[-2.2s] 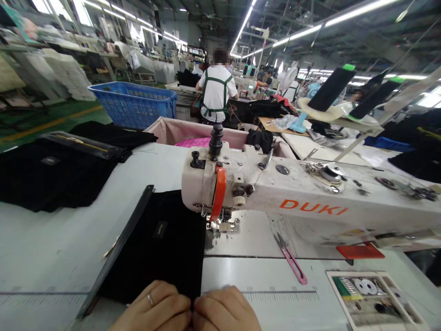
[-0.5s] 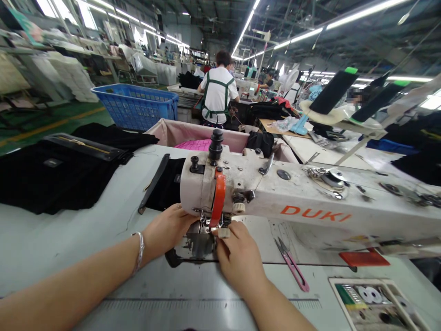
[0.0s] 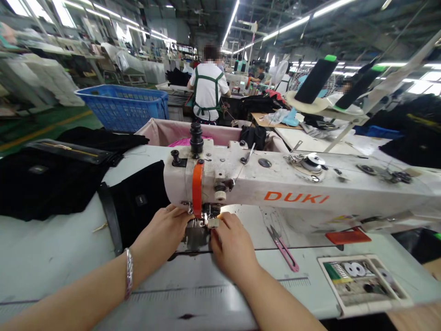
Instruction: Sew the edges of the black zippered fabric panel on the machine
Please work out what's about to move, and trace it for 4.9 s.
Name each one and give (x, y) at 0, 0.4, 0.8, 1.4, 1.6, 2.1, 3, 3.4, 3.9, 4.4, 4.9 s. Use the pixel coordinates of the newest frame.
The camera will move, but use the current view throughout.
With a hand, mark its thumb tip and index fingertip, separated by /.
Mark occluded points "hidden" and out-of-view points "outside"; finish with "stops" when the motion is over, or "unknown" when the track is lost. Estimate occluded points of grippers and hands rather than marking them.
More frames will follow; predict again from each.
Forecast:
black zippered fabric panel: (141, 200) (130, 269) (129, 277) (133, 271) (135, 270) (148, 232) (157, 190) (146, 210) (147, 202) (145, 201) (141, 200)
left hand: (184, 225)/(198, 221) (183, 244)/(201, 238) (183, 247)/(199, 235) (184, 317)/(199, 278) (189, 309)/(202, 276) (183, 267)/(199, 250) (183, 229)/(190, 227) (190, 234)/(197, 235) (192, 221)/(197, 223) stops
right hand: (216, 231)/(209, 230) (217, 228)/(214, 230) (205, 250)/(196, 246) (218, 296)/(211, 316) (216, 282)/(206, 292) (208, 248)/(196, 243) (214, 228)/(214, 234) (205, 239)/(197, 238) (210, 235)/(199, 227) (210, 236)/(200, 230) (206, 238)/(198, 224)

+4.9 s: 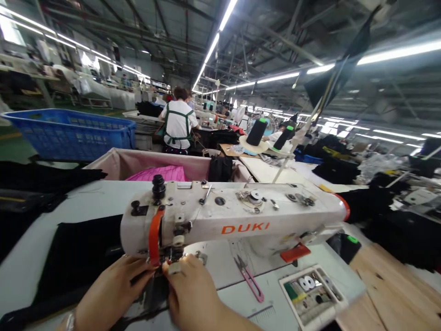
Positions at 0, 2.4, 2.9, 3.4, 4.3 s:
black zippered fabric panel: (14, 221) (14, 221) outside (54, 323) outside
right hand: (170, 288)/(161, 272) (249, 190)/(249, 192) unknown

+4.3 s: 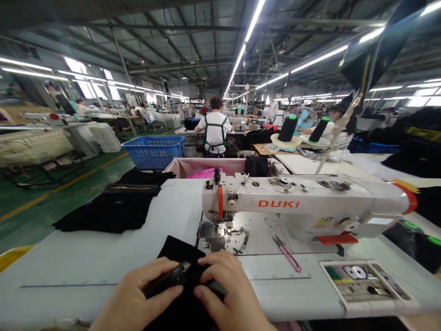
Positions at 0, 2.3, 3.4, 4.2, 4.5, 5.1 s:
black zippered fabric panel: (185, 285) (182, 233) (189, 227) (193, 229) (196, 229) (197, 232)
right hand: (202, 291)/(202, 286) (212, 251)/(209, 250) (217, 257)/(210, 251) (233, 238)/(234, 236) (215, 294)/(225, 281) (219, 289)/(218, 296)

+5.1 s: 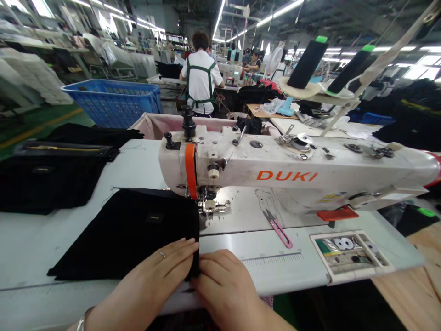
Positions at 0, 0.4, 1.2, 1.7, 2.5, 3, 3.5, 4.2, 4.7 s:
left hand: (167, 274)/(198, 257) (163, 252)/(177, 236) (179, 263)/(184, 250) (191, 263)/(184, 259) (180, 257)/(183, 252) (181, 259)/(192, 241) (181, 258)/(195, 243) (173, 284)/(196, 266) (178, 284)/(196, 278)
right hand: (192, 282)/(192, 287) (197, 281)/(188, 281) (210, 268)/(199, 269) (200, 285)/(193, 279) (188, 283)/(187, 275) (189, 285)/(190, 280) (199, 274)/(192, 267) (196, 279)/(194, 283) (202, 291)/(192, 295)

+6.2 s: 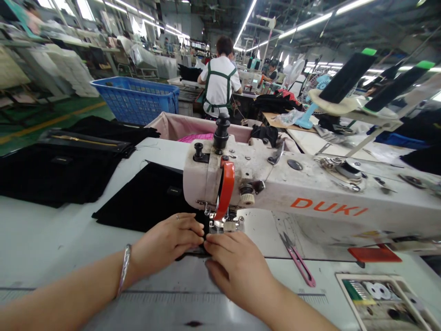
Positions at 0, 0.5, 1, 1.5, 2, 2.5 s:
black zippered fabric panel: (152, 200) (156, 182) (154, 181) (123, 271) (133, 277) (138, 278)
left hand: (198, 242)/(205, 245) (201, 215)/(202, 213) (199, 215)/(202, 211) (183, 227)/(195, 226) (187, 230)/(207, 229) (185, 234)/(208, 224)
right hand: (209, 261)/(201, 249) (211, 249)/(203, 234) (213, 245)/(204, 238) (214, 257)/(200, 241) (204, 263)/(195, 250) (225, 239)/(223, 237)

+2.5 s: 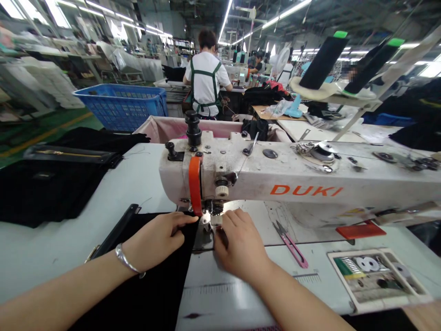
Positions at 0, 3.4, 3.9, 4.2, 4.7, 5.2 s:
black zippered fabric panel: (134, 280) (141, 302) (143, 278) (144, 264) (152, 244) (153, 241)
right hand: (219, 234)/(217, 232) outside unknown

